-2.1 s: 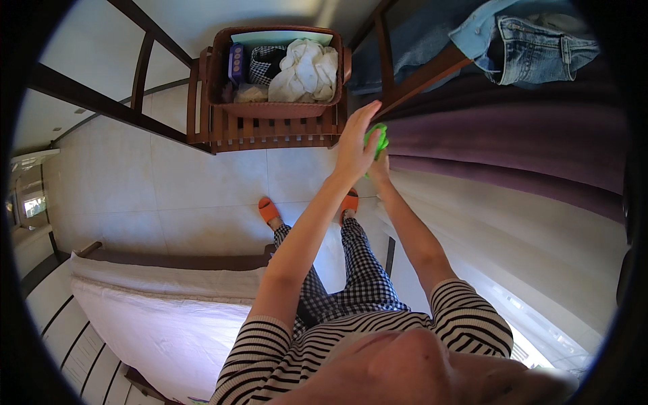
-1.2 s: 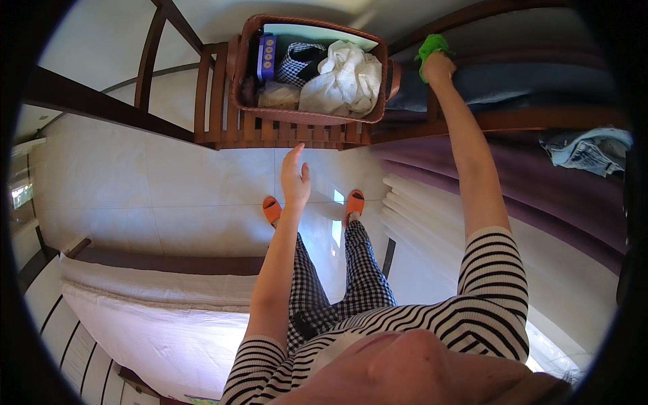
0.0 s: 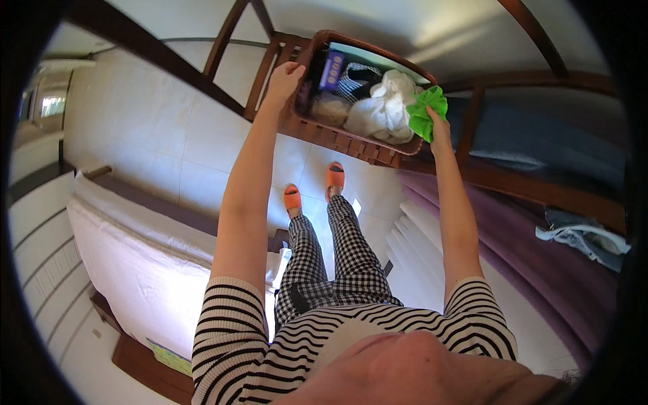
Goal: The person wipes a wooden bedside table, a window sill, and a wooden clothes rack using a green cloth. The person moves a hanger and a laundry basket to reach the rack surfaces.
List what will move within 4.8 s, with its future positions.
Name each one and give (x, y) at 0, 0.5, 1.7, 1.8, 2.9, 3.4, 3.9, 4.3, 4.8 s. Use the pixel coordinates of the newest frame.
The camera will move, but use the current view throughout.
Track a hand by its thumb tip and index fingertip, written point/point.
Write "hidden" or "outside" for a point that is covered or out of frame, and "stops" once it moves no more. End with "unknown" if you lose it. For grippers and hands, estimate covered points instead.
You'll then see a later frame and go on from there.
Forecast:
green cloth: (426, 110) (358, 168) (377, 148) (387, 145) (433, 152) (451, 73) (406, 148) (432, 53) (394, 120)
brown woven laundry basket with clothes: (364, 97) (274, 196) (176, 264) stops
left hand: (303, 69)/(298, 66) (201, 230)/(206, 229) (229, 215)/(217, 202) (251, 198)/(243, 181) (349, 100)/(347, 87) (349, 102)/(346, 86) (348, 102)/(346, 87) (350, 103)/(347, 88) (340, 98)/(335, 87)
right hand: (429, 106)/(427, 105) (356, 169)/(354, 165) (368, 155)/(382, 141) (383, 149)/(396, 137) (428, 163)/(429, 153) (452, 82)/(447, 69) (407, 158)/(403, 145) (429, 66)/(424, 53) (400, 124)/(396, 111)

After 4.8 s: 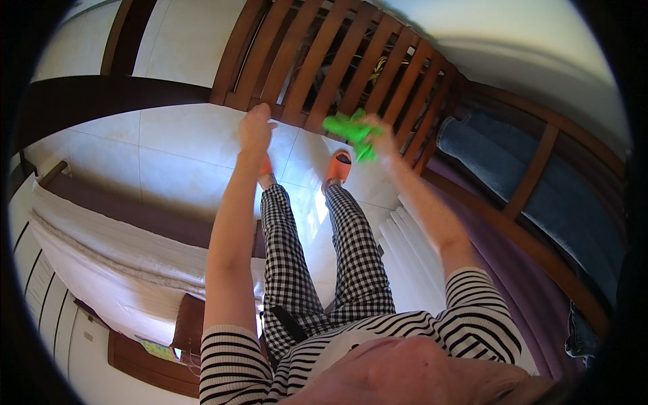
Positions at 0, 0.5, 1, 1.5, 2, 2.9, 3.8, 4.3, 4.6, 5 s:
green cloth: (353, 134) (337, 76) outside (267, 112) outside (252, 171) (194, 313) (183, 342) (196, 325) (210, 336)
brown woven laundry basket with clothes: (189, 327) (189, 327) (189, 327) (189, 327) (189, 327) (189, 327) (189, 327) (189, 327) (189, 327) (200, 315)
left hand: (279, 125)/(268, 116) (270, 121)/(259, 116) (271, 120)/(262, 114) (252, 130)/(245, 129) (256, 110)/(245, 110) (203, 201)/(235, 174) (181, 350)/(172, 326) (203, 344)/(180, 347) (212, 343)/(206, 347) (195, 332)/(193, 329)
right hand: (362, 138)/(354, 120) (338, 94)/(324, 81) outside (272, 133)/(256, 123) outside (275, 160)/(252, 154) (205, 294)/(199, 278) (193, 351)/(184, 335) (191, 330)/(189, 316) (213, 343)/(202, 329)

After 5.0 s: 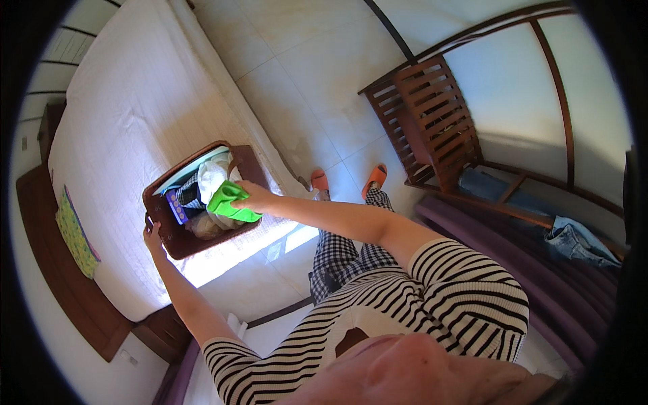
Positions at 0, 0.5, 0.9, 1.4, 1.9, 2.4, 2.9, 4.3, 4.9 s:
green cloth: (233, 201) (318, 182) (458, 178) (480, 158) (459, 165) (376, 162) (402, 181) (383, 139) (436, 191)
brown woven laundry basket with clothes: (200, 200) (247, 185) (422, 134) (452, 120) (467, 142) stops
brown woven storage basket: (412, 137) (412, 137) (412, 137) (412, 137) (412, 137) (412, 137) (412, 137) (412, 137) (395, 129)
left hand: (156, 222)/(152, 222) (149, 209)/(148, 201) (365, 86)/(360, 80) (444, 72)/(438, 65) (387, 90)/(383, 77) (331, 140)/(329, 132) (371, 123)/(368, 115) (370, 127)/(372, 120) (391, 132)/(379, 111)
right hand: (230, 209)/(227, 192) (319, 185)/(309, 170) (461, 176)/(458, 169) (483, 154)/(480, 153) (457, 171)/(465, 166) (379, 164)/(380, 157) (406, 180)/(408, 177) (388, 150)/(383, 139) (444, 187)/(449, 185)

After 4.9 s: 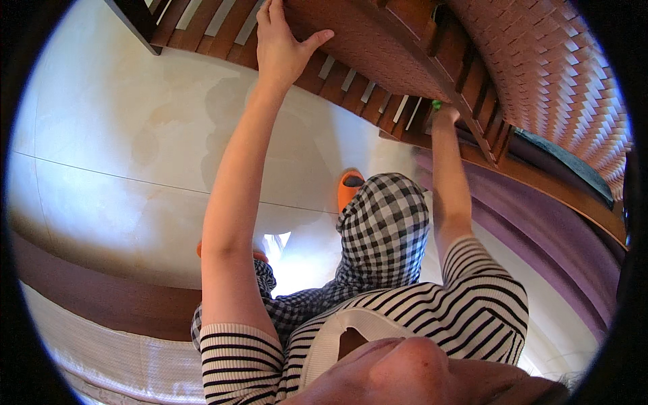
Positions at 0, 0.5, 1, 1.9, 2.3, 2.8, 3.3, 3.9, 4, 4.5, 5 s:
green cloth: (436, 104) (425, 105) (414, 106) (413, 92) (405, 91) (396, 90) (372, 88) (359, 66) (359, 64) outside outside
brown woven storage basket: (370, 49) (355, 48) (367, 40) (371, 40) (348, 36) (403, 40) (410, 33) (394, 17) (393, 16) (578, 49) (578, 49)
left hand: (334, 34)/outside (303, 31)/outside (311, 22)/outside (319, 8)/outside (301, 23)/outside (331, 8)/outside outside (408, 48)/(400, 31) (403, 43)/(398, 26) (176, 26)/(150, 20) (188, 37)/(148, 20)
right hand: (451, 98)/(458, 92) (454, 70)/(456, 60) (418, 120)/(410, 108) (421, 95)/(427, 82) (439, 39)/(444, 30) (395, 100)/(403, 83) (378, 105)/(375, 84) (366, 91)/(364, 73) (362, 87)/(359, 70) outside outside

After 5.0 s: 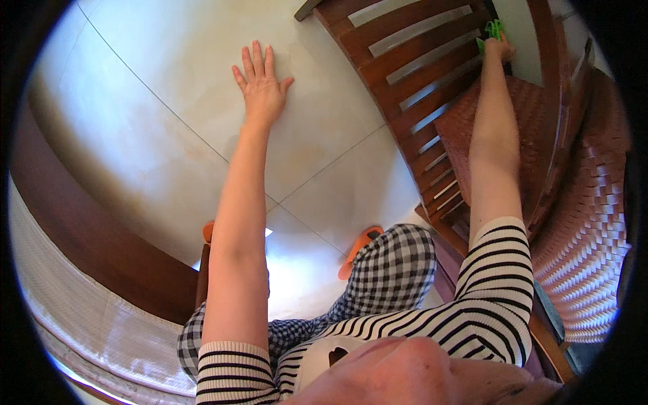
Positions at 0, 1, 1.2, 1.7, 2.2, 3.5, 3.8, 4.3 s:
green cloth: (491, 33) outside outside (343, 60) outside (464, 1) (385, 2) (291, 99)
left hand: (288, 79)/(267, 49) (309, 80)/(269, 37) (321, 80)/(280, 33) (301, 93)/(268, 51) unknown
right hand: (484, 32)/(488, 31) outside outside (359, 81)/(331, 60) outside outside outside (302, 94)/(283, 90)

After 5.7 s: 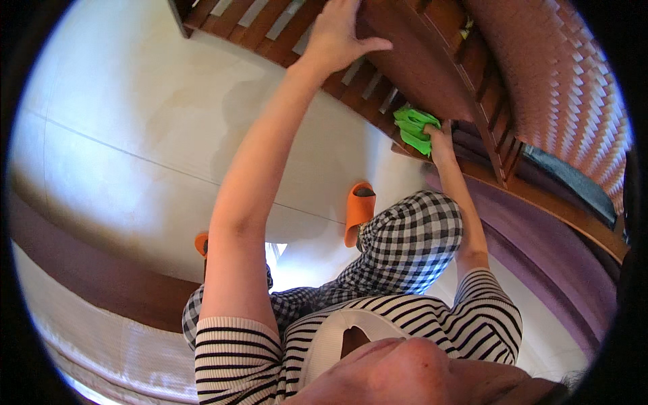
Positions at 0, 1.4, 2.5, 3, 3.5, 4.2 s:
green cloth: (415, 130) (444, 172) hidden hidden hidden hidden
brown woven storage basket: (415, 66) (568, 70) hidden hidden hidden hidden
left hand: (389, 44)/outside (181, 173)/(160, 122) unknown
right hand: (423, 127)/(437, 112) (483, 177)/(450, 135) unknown

